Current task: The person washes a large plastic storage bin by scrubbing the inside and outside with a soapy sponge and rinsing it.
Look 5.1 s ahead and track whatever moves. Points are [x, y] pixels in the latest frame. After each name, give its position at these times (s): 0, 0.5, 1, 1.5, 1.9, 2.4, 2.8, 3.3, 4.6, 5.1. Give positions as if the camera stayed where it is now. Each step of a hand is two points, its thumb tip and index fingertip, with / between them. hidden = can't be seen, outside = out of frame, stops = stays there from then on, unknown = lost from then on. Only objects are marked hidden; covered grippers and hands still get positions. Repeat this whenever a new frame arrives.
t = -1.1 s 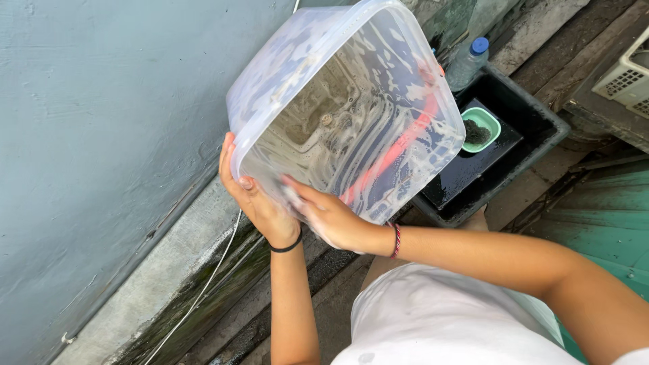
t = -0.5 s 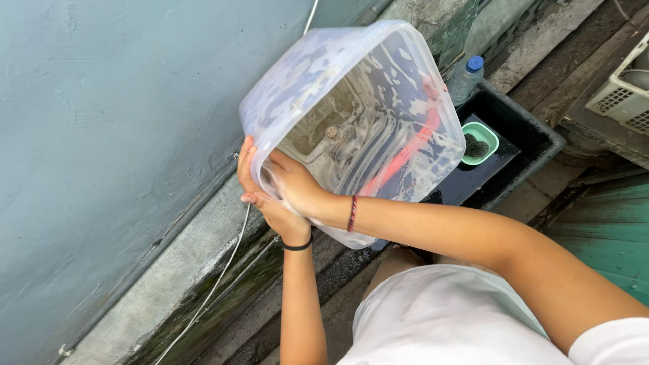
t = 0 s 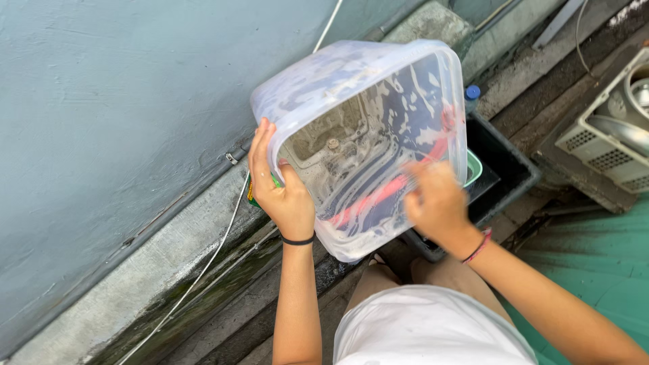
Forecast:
translucent plastic bin with orange handle: [363, 147] [362, 132] [376, 112] [348, 107] [366, 60] [381, 41] [393, 26] [404, 30] [401, 36] [400, 38]
small soapy sponge: hidden [446, 87] [459, 104] [419, 140] hidden hidden hidden hidden hidden hidden
left hand: [282, 163]/[273, 127] [290, 171]/[248, 148] [381, 207]/[319, 207] [337, 168]/[320, 142] [374, 148]/[373, 110] [396, 124]/[393, 85] [404, 101]/[403, 59] [399, 98]/[398, 58] stops
right hand: [415, 190]/[409, 168] [428, 75]/[437, 55] [449, 81]/[444, 71] [407, 140]/[402, 138] [390, 128]/[387, 123] [390, 151]/[374, 143] [366, 180]/[347, 171] [337, 170]/[319, 161] [339, 150]/[322, 144] [335, 144]/[319, 138]

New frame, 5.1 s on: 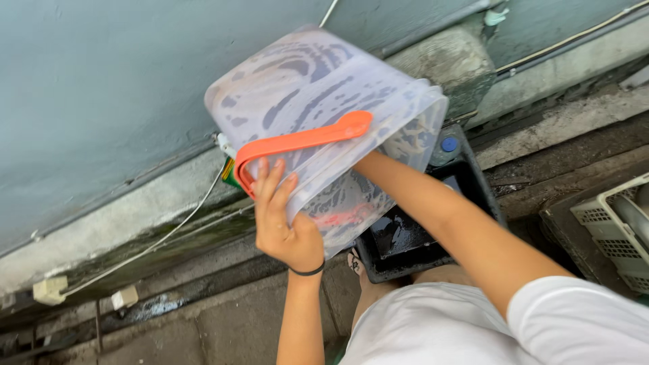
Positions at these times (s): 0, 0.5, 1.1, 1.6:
translucent plastic bin with orange handle: [327, 137] [335, 138] [306, 156] [282, 166]
left hand: [290, 211]/[293, 175] [284, 200]/[290, 170] [245, 228]/[240, 209] [232, 249]/[222, 231]
right hand: [317, 156]/[306, 142] [306, 141]/[292, 128] [294, 195]/[276, 188] [302, 212]/[294, 192]

